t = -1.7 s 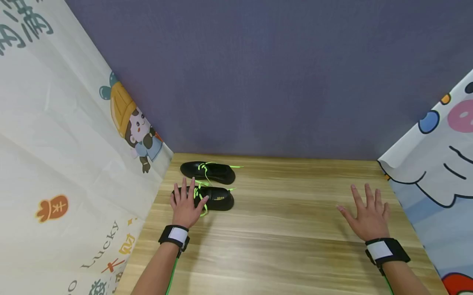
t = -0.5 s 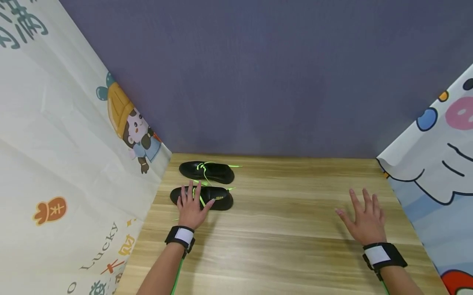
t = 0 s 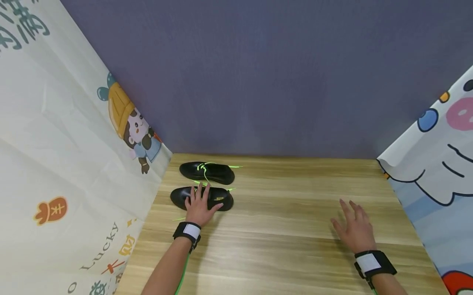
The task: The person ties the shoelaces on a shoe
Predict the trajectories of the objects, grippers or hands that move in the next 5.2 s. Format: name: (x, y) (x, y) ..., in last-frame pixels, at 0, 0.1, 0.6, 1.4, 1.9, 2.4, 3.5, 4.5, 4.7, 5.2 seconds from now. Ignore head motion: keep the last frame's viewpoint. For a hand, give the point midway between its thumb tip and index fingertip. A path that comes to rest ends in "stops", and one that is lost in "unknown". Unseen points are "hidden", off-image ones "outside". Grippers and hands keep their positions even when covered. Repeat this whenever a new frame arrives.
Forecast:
black leather shoe: (202, 197) (202, 197) (205, 200) (234, 213) (257, 225) (273, 237) stops
neon green shoelace: (198, 189) (198, 189) (201, 191) (231, 202) (258, 212) (279, 224) (272, 227) (275, 228) stops
left hand: (216, 195) (218, 196) (224, 199) (254, 221) (276, 242) (285, 261) (265, 237) (263, 236) (260, 233) (248, 225)
right hand: (342, 211) (340, 212) (333, 215) (312, 217) (297, 219) (290, 221) (283, 226) (291, 231) (295, 233) (311, 234)

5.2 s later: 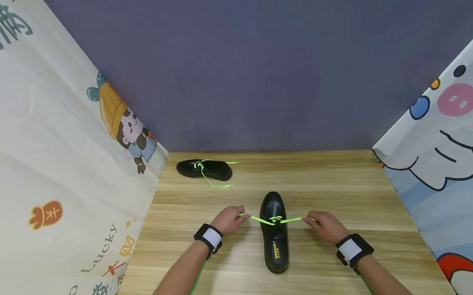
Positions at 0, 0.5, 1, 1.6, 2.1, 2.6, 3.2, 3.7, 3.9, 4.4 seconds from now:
left hand: (247, 220) (240, 222) (244, 227) (255, 245) (259, 231) (256, 218) (263, 201) (272, 209) (274, 211) (277, 208)
right hand: (309, 225) (318, 230) (313, 234) (301, 241) (304, 236) (310, 223) (300, 209) (284, 213) (283, 213) (281, 209)

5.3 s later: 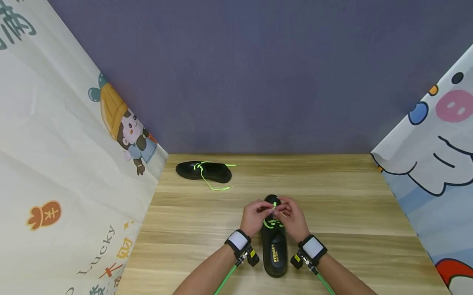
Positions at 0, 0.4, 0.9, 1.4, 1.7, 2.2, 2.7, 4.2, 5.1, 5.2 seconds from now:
left hand: (276, 209) (275, 209) (275, 210) (274, 212) (274, 213) (273, 217) (257, 222) (250, 229) (272, 230) (272, 231)
right hand: (278, 208) (276, 213) (275, 215) (277, 214) (278, 220) (284, 219) (302, 218) (316, 221) (285, 225) (286, 227)

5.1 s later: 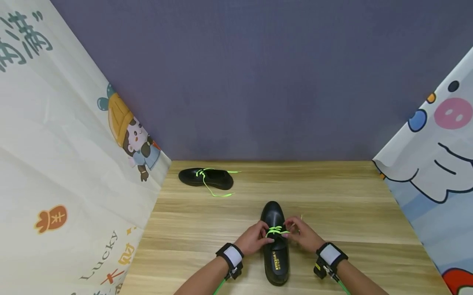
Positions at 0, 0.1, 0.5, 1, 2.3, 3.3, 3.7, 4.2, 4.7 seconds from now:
left hand: (273, 237) (273, 237) (270, 239) (265, 231) (275, 215) (277, 221) stops
right hand: (286, 231) (287, 233) (290, 240) (295, 237) (281, 217) (283, 220) (279, 222) stops

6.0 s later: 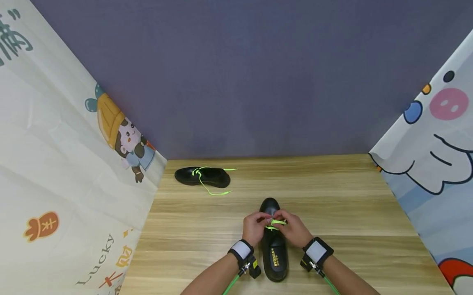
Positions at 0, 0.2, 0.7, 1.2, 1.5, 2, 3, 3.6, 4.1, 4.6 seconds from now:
left hand: (274, 219) (274, 220) (275, 220) (274, 221) (267, 220) (264, 225) (269, 222) (271, 226) (266, 223) (270, 227)
right hand: (275, 224) (276, 225) (274, 228) (277, 229) (281, 232) (284, 234) (283, 217) (283, 221) (288, 218) (279, 229)

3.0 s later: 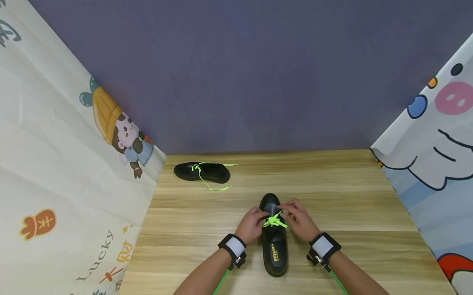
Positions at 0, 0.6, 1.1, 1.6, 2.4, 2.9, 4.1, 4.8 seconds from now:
left hand: (269, 219) (271, 222) (266, 219) (270, 223) (267, 224) (258, 231) (268, 225) (271, 219)
right hand: (283, 214) (283, 218) (288, 214) (279, 225) (285, 227) (289, 230) (280, 228) (279, 225)

